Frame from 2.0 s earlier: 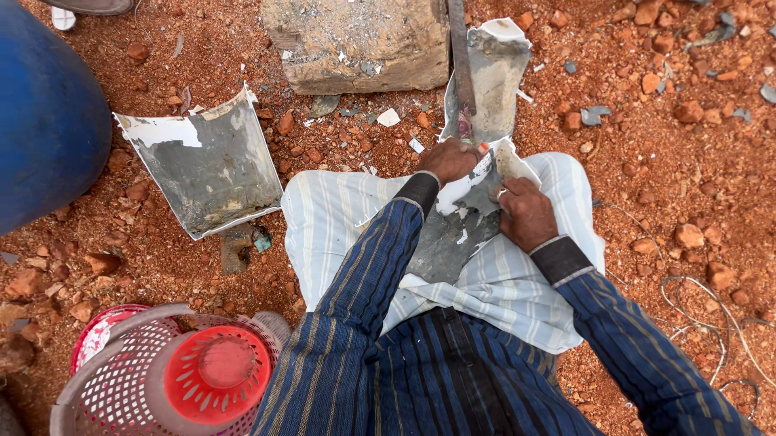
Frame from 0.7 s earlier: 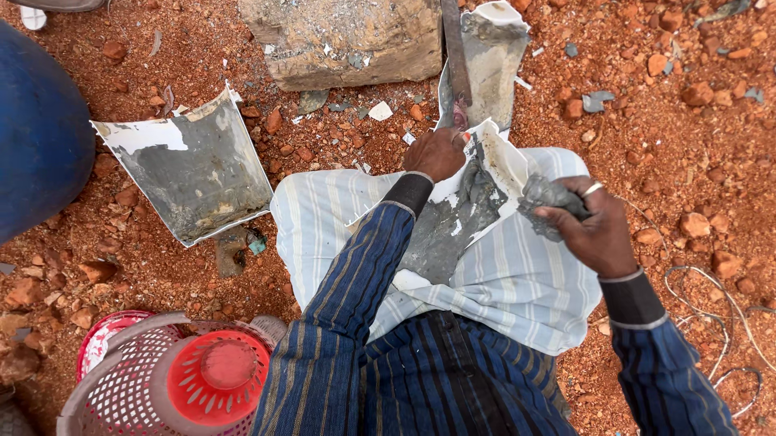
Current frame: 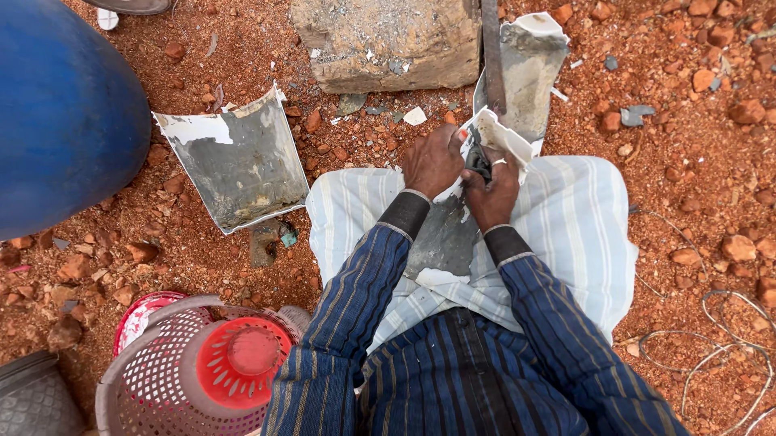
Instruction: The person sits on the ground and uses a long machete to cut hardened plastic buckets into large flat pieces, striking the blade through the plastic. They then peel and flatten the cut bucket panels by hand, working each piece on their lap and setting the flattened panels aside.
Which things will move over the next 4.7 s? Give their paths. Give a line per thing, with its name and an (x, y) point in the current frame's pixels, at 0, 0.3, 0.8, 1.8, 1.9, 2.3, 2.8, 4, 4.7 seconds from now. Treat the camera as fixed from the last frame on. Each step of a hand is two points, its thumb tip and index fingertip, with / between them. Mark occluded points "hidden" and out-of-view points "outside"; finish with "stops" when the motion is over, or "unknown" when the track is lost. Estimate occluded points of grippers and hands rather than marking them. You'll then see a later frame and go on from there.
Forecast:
white bucket panel with patchy, peeling grey coating: (461, 203) (455, 206) (433, 201) (441, 195) (437, 190) (425, 191) (432, 191) (426, 203) (433, 209)
left hand: (460, 133)/(454, 140) (451, 137)/(443, 141) (417, 142)/(412, 149) (407, 128)/(408, 133) (408, 125)/(410, 125) (392, 140)/(391, 138) (399, 146)/(397, 142) (386, 163)/(389, 167) (390, 170)/(391, 165)
right hand: (463, 170)/(481, 148) (486, 150)/(481, 144) (427, 142)/(438, 131) (490, 178)/(489, 162) (466, 182)/(463, 169) (397, 230)/(401, 199) (418, 218)/(418, 211) (411, 249)/(414, 213) (440, 239)/(431, 235)

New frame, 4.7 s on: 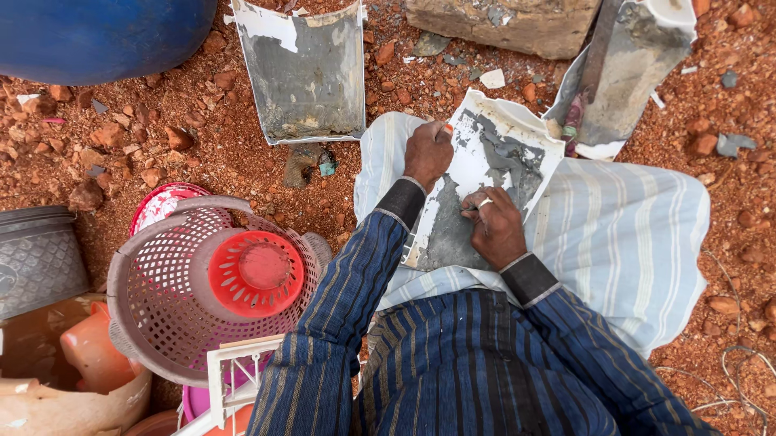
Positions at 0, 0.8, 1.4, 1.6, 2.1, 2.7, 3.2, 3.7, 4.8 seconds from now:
white bucket panel with patchy, peeling grey coating: (479, 182) (490, 173) (471, 144) (470, 85) (512, 95) hidden hidden hidden hidden
curved white bucket panel with grey-beige coating and yellow label: (628, 78) (628, 78) (628, 78) (628, 78) (628, 78) (628, 78) (612, 93) (654, 70) (519, 121)
left hand: (446, 129)/(448, 125) (458, 147)/(458, 152) (417, 115)/(430, 112) (413, 62)/(422, 62) (434, 99)/(454, 91) (411, 81)/(422, 60) (480, 163)/(486, 159) (465, 172)/(470, 169) outside/(472, 29)
right hand: (477, 214)/(471, 207) (479, 210)/(476, 208) outside/(738, 157) (566, 157)/(562, 135) (578, 129)/(563, 131) outside (634, 110)/(656, 122) (656, 105)/(667, 110) (575, 165)/(584, 156)

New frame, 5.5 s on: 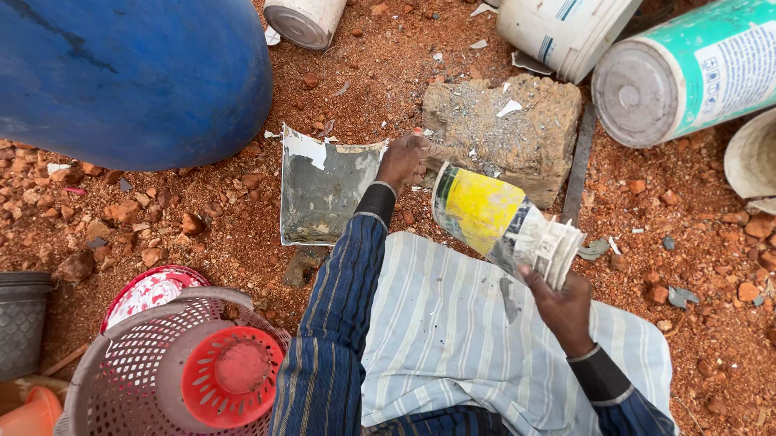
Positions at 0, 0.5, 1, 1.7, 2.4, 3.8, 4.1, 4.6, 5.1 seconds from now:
curved white bucket panel with grey-beige coating and yellow label: (500, 220) (473, 171) (450, 128) (577, 134) (509, 109) (466, 250) (459, 246) (478, 247) (447, 272)
left hand: (421, 141)/(425, 151) (422, 239)/(424, 231) (438, 214)/(413, 200) (561, 212)/(547, 182) (478, 172)/(475, 170) (410, 191)/(403, 162) (541, 262)/(506, 246) (546, 237)/(518, 238) (504, 263)/(487, 257)

